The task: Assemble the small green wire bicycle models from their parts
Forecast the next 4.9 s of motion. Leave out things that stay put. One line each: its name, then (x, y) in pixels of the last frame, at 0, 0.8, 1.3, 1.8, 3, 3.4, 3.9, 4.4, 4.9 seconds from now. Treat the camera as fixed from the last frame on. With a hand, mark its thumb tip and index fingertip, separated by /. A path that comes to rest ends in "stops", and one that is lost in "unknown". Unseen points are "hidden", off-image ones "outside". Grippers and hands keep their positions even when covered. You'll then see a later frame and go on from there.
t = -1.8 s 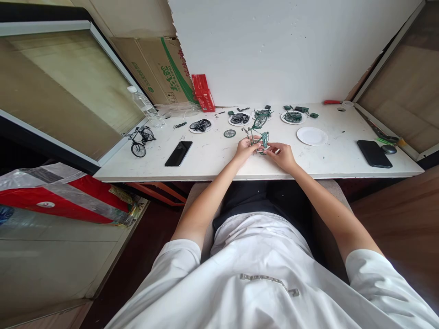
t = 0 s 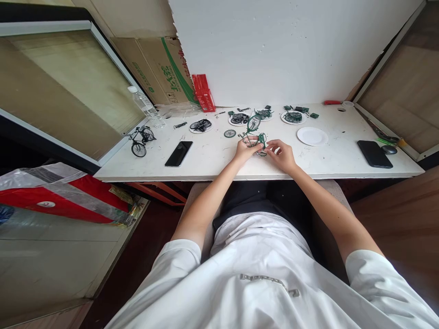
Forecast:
partly assembled green wire bicycle model: (254, 135) (257, 136) (257, 137) (258, 137) (255, 134) (254, 134) (232, 122) (205, 126) (208, 125)
left hand: (265, 144)/(258, 139) (267, 146)/(260, 141) (266, 146)/(260, 141) (266, 151)/(262, 140) (265, 149)/(258, 139) (265, 149)/(258, 138) (246, 135)/(238, 126) (222, 130)/(213, 127) (224, 132)/(214, 126)

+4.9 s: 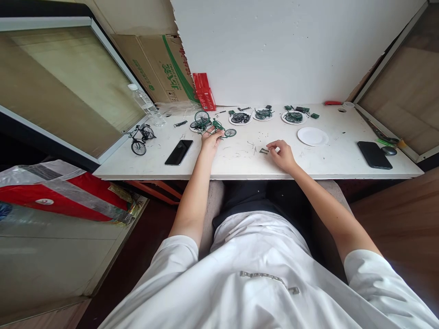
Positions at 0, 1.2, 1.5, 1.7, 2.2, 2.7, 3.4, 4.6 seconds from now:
partly assembled green wire bicycle model: (209, 124) (215, 125) (215, 126) (217, 125) (230, 126) (238, 128) (245, 130) (246, 130)
left hand: (225, 131)/(214, 126) (229, 133)/(219, 127) (230, 134)/(220, 128) (232, 135)/(222, 127) (243, 139)/(235, 131) (250, 141)/(242, 133) (256, 145)/(249, 135) (257, 145)/(249, 135)
right hand: (270, 148)/(267, 148) (258, 162)/(255, 152) (259, 163)/(253, 156) (260, 162)/(254, 158) (260, 159)/(255, 158) (260, 158)/(257, 158) stops

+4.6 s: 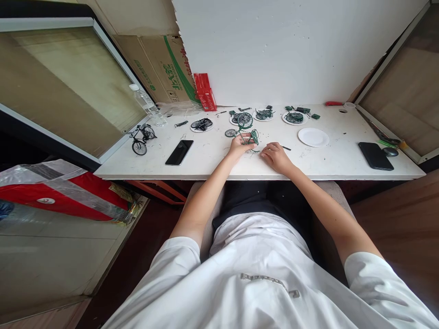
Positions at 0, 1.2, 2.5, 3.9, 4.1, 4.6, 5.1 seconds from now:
partly assembled green wire bicycle model: (246, 131) (256, 135) stops
left hand: (258, 146)/(250, 136) (266, 150)/(259, 140) stops
right hand: (261, 155)/(258, 156) (271, 146)/(267, 147) (268, 147)/(267, 149) (270, 145)/(271, 153) (268, 148)/(269, 153) (270, 147)/(270, 154) (269, 149)/(269, 150)

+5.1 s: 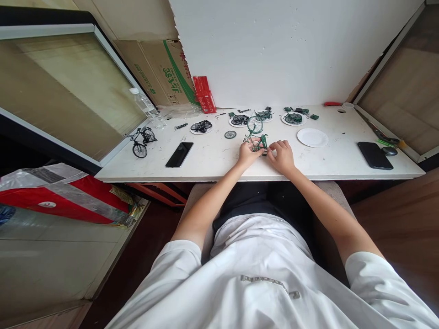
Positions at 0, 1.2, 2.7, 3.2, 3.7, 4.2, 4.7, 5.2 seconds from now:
right hand: (268, 150)/(268, 151) (268, 149)/(267, 151) (266, 150)/(268, 156) (267, 151)/(268, 154) (266, 150)/(269, 157) (267, 149)/(271, 156) (267, 150)/(270, 155) (267, 149)/(272, 160)

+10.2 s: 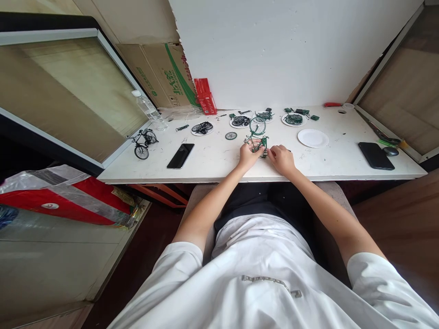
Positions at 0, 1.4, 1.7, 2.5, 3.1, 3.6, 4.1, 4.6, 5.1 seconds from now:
left hand: (265, 148)/(261, 142) (266, 148)/(261, 141) (266, 146)/(260, 140) (260, 148)/(258, 142) (262, 145)/(262, 144) (262, 142)/(261, 142) (264, 143)/(265, 143) (266, 143)/(263, 142) (259, 137)/(262, 142)

